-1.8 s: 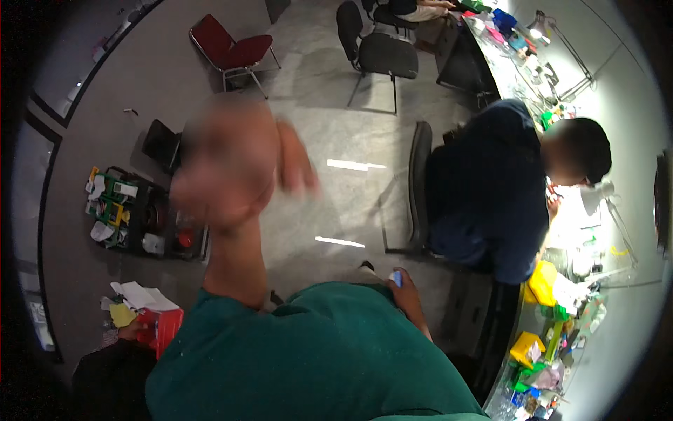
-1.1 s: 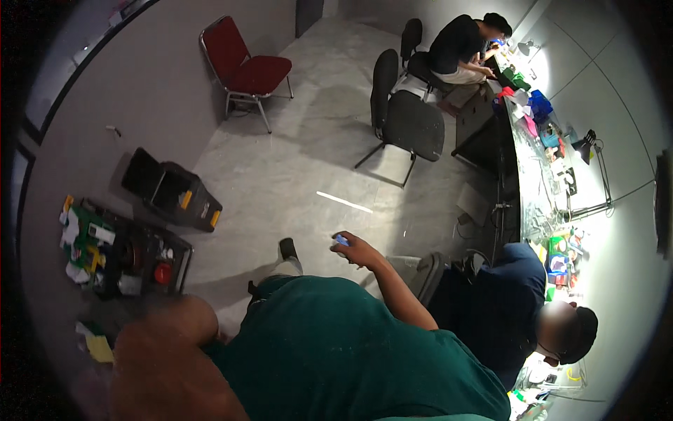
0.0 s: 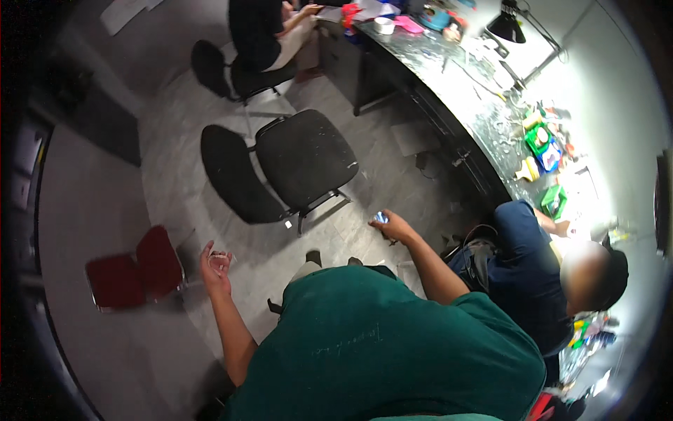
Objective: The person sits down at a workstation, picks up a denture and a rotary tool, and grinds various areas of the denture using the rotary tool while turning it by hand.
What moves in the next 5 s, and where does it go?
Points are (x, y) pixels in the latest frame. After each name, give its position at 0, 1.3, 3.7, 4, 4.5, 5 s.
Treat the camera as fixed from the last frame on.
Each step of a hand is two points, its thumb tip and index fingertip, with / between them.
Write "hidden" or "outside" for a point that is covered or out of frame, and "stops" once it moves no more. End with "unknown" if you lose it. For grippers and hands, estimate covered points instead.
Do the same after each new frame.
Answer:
pink denture with white teeth: (219, 261) hidden (423, 48) (423, 48) (423, 48) (437, 46)
gray rotary tool handpiece: hidden (447, 64) (447, 64) (446, 70) (457, 51) (477, 63)
blue and white dental cast on brass articulator: (381, 219) (471, 99) (473, 86) stops
left hand: (204, 246)/(208, 238) (291, 98)/(285, 105) (439, 46)/(450, 44) (442, 68)/(451, 71) (419, 47)/(421, 44) (436, 39)/(440, 40)
right hand: (369, 220)/(380, 214) (465, 99)/(477, 95) (470, 69)/(471, 70) (444, 73)/(452, 81) (458, 53)/(453, 58) (460, 55)/(461, 56)

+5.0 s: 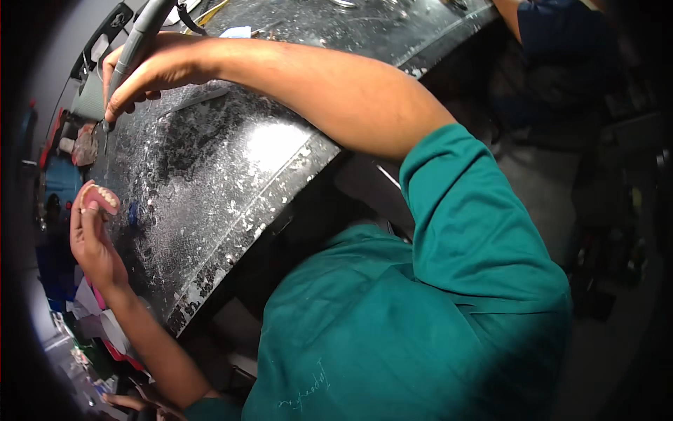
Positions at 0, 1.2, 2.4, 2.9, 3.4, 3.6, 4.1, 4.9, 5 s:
pink denture with white teeth: (102, 198) (65, 178) (57, 189) (57, 190) (57, 189) (57, 189) (57, 188) (56, 194) (56, 196)
gray rotary tool handpiece: (137, 44) (105, 146) (106, 176) (109, 177) (112, 173) (108, 173) (109, 176) (109, 189) (107, 184)
left hand: (88, 198)/(89, 183) (83, 203)/(93, 163) (72, 214)/(93, 160) (72, 215)/(92, 162) unknown
right hand: (110, 114)/(116, 109) (112, 170)/(88, 139) (137, 182)/(115, 178) (138, 184)/(119, 181) (139, 186)/(124, 179) (136, 185)/(120, 176) (135, 184)/(123, 180) (139, 193)/(123, 195) (139, 196)/(121, 196)

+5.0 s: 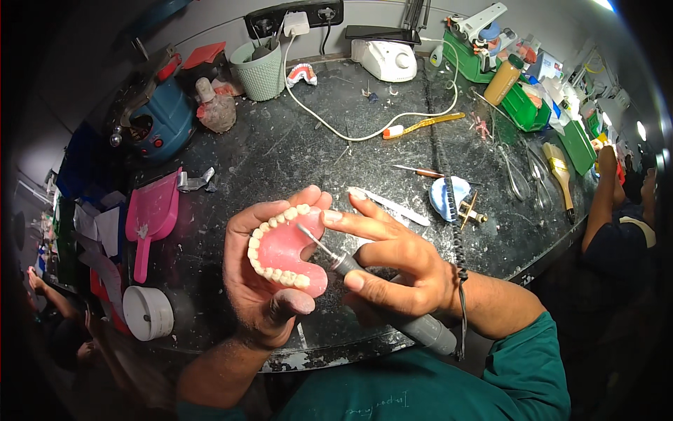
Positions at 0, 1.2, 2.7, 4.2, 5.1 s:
pink denture with white teeth: (284, 249) (280, 248) hidden (291, 262) (291, 262)
left hand: (302, 312)/(276, 192) (287, 303)/(276, 193) unknown

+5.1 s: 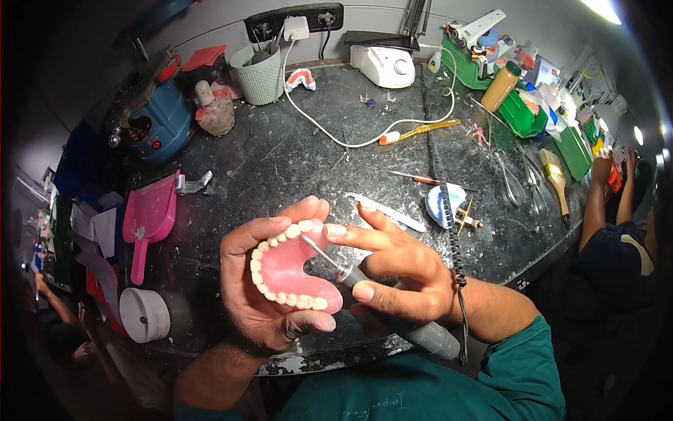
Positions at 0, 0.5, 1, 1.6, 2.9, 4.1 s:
right hand: (353, 292)/(352, 298) (352, 294)/(348, 297) (354, 296)/(350, 296) (354, 305)/(352, 294) (350, 311)/(351, 289) (348, 310)/(349, 288)

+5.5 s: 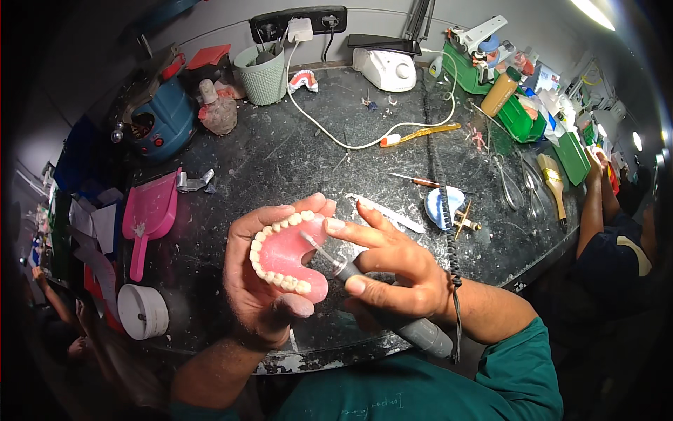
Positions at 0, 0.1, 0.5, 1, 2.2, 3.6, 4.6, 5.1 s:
pink denture with white teeth: hidden (283, 255) hidden hidden (282, 248) hidden (295, 263) (294, 264)
gray rotary tool handpiece: (389, 306) (387, 313) (393, 309) (393, 314) (391, 309) (391, 305) (395, 304) (402, 302)

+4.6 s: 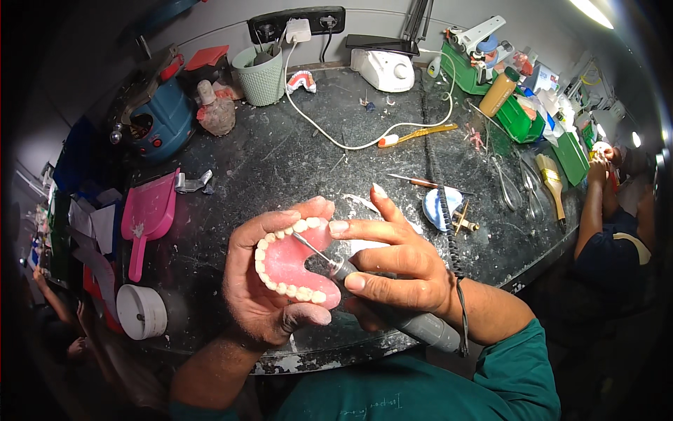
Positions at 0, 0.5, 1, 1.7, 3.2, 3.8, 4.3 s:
pink denture with white teeth: (291, 263) (290, 264) (289, 264) (288, 264) (280, 253) (280, 253) (277, 242)
gray rotary tool handpiece: (391, 304) (399, 302) (405, 302) (404, 301) (391, 311) (388, 312) (381, 316)
right hand: (343, 290)/(344, 285) (348, 291)/(350, 284) (353, 304)/(357, 282) (351, 305)/(355, 280) (348, 293)/(341, 292) (344, 294)/(345, 298) (341, 293)/(340, 299)

